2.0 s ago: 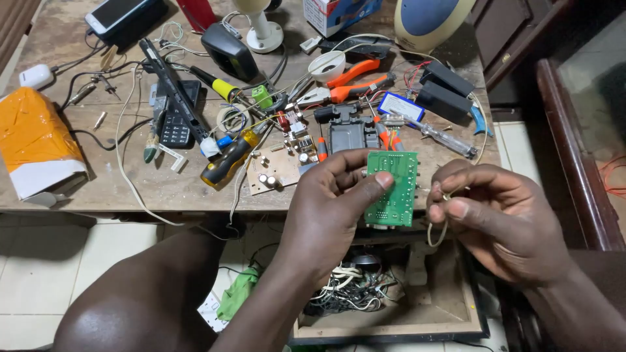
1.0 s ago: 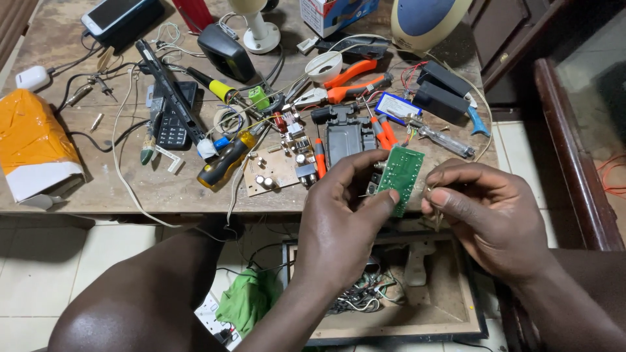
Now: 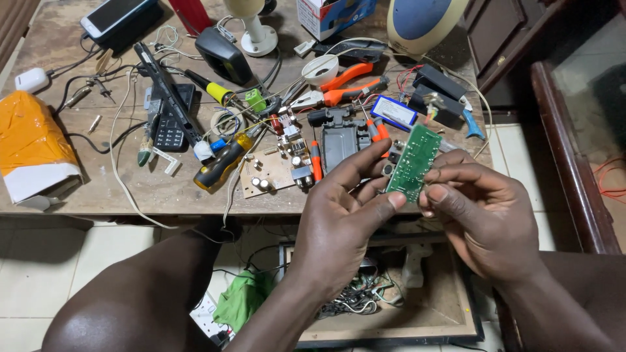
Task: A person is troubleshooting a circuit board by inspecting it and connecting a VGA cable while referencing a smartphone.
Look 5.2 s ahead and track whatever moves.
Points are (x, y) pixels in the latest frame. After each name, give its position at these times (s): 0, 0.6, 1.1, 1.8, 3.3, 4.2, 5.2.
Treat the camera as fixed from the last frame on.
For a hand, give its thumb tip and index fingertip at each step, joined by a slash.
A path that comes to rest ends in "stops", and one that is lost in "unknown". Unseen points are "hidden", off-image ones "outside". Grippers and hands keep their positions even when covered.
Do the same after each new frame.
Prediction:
green circuit board with VGA connector: (413, 164) (403, 158) (404, 158) (416, 162) (405, 173) (413, 172) (419, 177)
left hand: (401, 209)/(393, 144) (378, 193)/(382, 140) (396, 199)/(392, 144) (415, 207)/(403, 162) (396, 200)/(402, 170) (397, 201)/(391, 178) (405, 204)/(400, 185)
right hand: (437, 197)/(432, 181) (452, 186)/(450, 161) (434, 199)/(432, 186) (431, 202)/(431, 189) (414, 219)/(420, 204) (433, 207)/(429, 192) (437, 200)/(432, 192)

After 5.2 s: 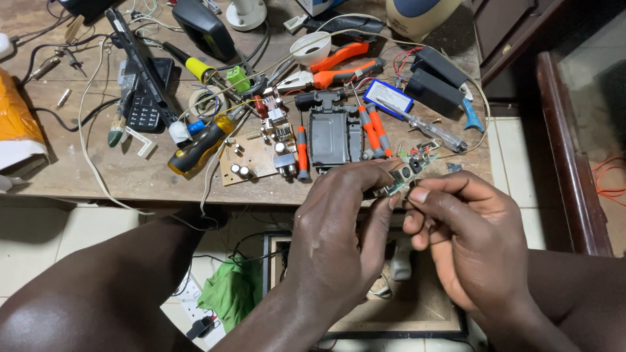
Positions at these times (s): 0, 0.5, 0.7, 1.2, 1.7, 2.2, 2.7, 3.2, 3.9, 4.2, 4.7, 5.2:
green circuit board with VGA connector: (406, 173) (400, 169) (400, 167) (399, 166) (375, 153) (363, 168) (394, 190) (398, 196) (396, 195) (399, 197) (390, 187) (385, 184)
left hand: (390, 202)/(384, 182) (382, 198)/(373, 173) (377, 193)/(368, 169) (374, 183)/(362, 161) (336, 160)/(342, 138) (358, 179)/(344, 147) (383, 187)/(373, 163) (394, 196)/(390, 158) (391, 190)/(397, 158) (398, 192)/(400, 165) (380, 167)/(409, 177) (354, 149)/(415, 172)
right hand: (427, 197)/(422, 188) (428, 196)/(426, 185) (426, 199)/(426, 183) (451, 185)/(448, 168) (478, 160)/(477, 142) (446, 172)/(443, 162) (440, 181)/(446, 164) (444, 185)/(443, 169) (442, 185)/(441, 172) (439, 184)/(441, 171) (462, 172)/(463, 163) (487, 160)/(482, 153)

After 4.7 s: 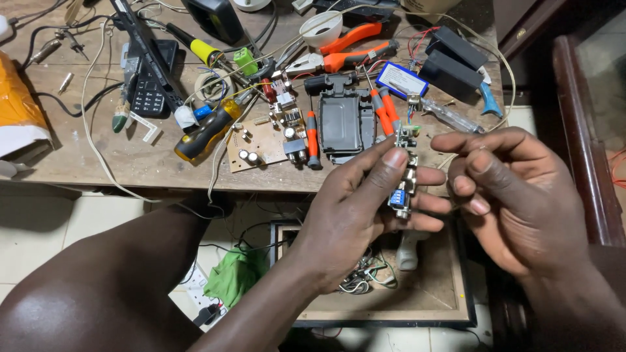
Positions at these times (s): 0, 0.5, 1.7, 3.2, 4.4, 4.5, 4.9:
green circuit board with VGA connector: (404, 176) (399, 173) (417, 171) (451, 182) (412, 156) stops
long thin beige wire: (503, 59) (500, 63) (499, 59) (505, 75) (510, 52) stops
left hand: (394, 154)/(424, 165) (367, 135)/(431, 160) (383, 148)/(430, 151) (431, 210)/(431, 164) (401, 181)/(396, 147) (408, 183)/(399, 154) (402, 170)/(402, 156)
right hand: (481, 161)/(482, 151) (508, 148)/(502, 140) (478, 164)/(470, 149) (502, 148)/(491, 170) (446, 178)/(433, 150) (446, 171)/(443, 150) (444, 166)/(431, 161)

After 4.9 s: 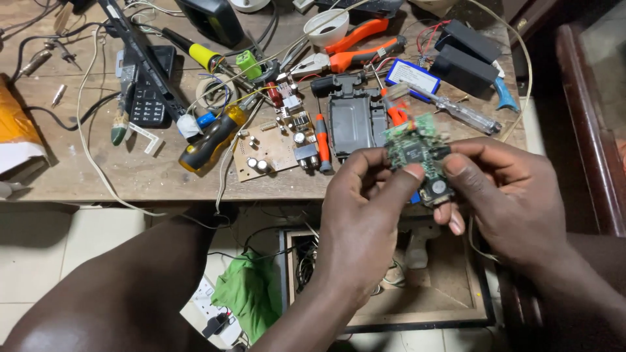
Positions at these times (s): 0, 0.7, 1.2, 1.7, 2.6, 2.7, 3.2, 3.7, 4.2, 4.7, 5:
green circuit board with VGA connector: (421, 159) (364, 125) (376, 116) (363, 108) (356, 111) (355, 110) (343, 109) (357, 93) (359, 98) (358, 101) (358, 109)
long thin beige wire: (519, 39) (505, 13) stops
left hand: (412, 174)/(409, 158) (355, 109)/(355, 98) (376, 101)/(380, 78) (366, 109)/(372, 80) (375, 112)/(362, 61) (377, 119)/(356, 52) (346, 87)/(339, 67) (403, 91)/(377, 36) (398, 99)/(377, 42) (383, 112)/(373, 50) (380, 120)/(371, 64)
right hand: (453, 165)/(439, 159) (410, 84)/(400, 84) (413, 86)/(394, 90) (391, 132)/(401, 103) (417, 101)/(407, 102) (419, 105)/(409, 102) (401, 131)/(396, 110) (386, 143)/(389, 112) (389, 154)/(390, 115) (384, 139)/(390, 117) (390, 138)/(383, 118)

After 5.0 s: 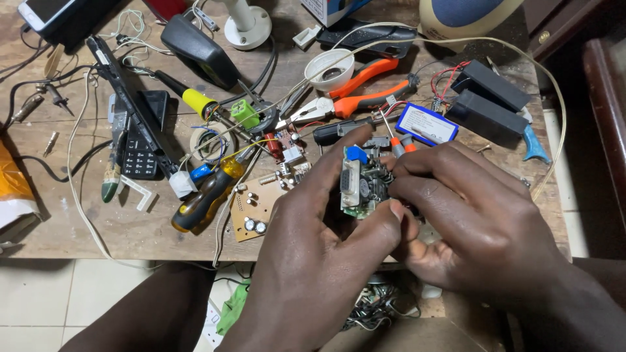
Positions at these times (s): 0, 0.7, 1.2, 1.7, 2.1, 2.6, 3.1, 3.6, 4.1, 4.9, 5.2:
green circuit board with VGA connector: (366, 183) (373, 195) (344, 180) (348, 179) (377, 201) (376, 198) (371, 202) (358, 199) (356, 193) (356, 196) (350, 183)
left hand: (392, 216)/(380, 136) (379, 227)/(374, 143) (348, 189)/(342, 134) (362, 207)/(354, 138) (397, 221)/(395, 171) (378, 233)/(387, 161) (381, 220)/(389, 168) (370, 213)/(377, 171) (373, 205)/(375, 166) (374, 205)/(372, 172) (370, 190)/(354, 154)
right hand: (403, 208)/(395, 188) (417, 196)/(405, 192) (409, 211)/(396, 175) (405, 203)/(405, 179) (425, 186)/(419, 170) (411, 194)/(413, 185) (406, 200)/(406, 191) (394, 198)/(396, 197) (399, 188)/(396, 177) (396, 194)/(392, 185) (433, 196)/(408, 145)

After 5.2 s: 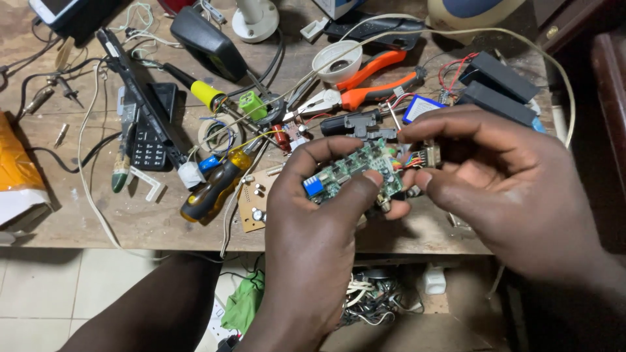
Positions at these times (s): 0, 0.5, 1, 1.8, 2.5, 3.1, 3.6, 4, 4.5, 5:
green circuit board with VGA connector: (354, 176) (360, 177) (368, 190) (378, 161) (393, 167) (390, 166) (385, 166) (377, 158) (384, 163) (386, 165)
left hand: (374, 182)/(358, 147) (379, 190)/(368, 159) (388, 189)/(373, 150) (420, 221)/(340, 85) (401, 228)/(393, 89) (411, 215)/(395, 102) (407, 222)/(390, 105) (403, 204)/(372, 88) (403, 209)/(381, 92) (406, 208)/(386, 96)
right hand: (436, 189)/(411, 138) (446, 194)/(436, 134) (437, 201)/(423, 150) (442, 191)/(449, 169) (430, 204)/(434, 146) (431, 206)/(421, 156) (427, 208)/(417, 158) (432, 188)/(451, 145) (452, 168)/(438, 140) (449, 166)/(440, 146)

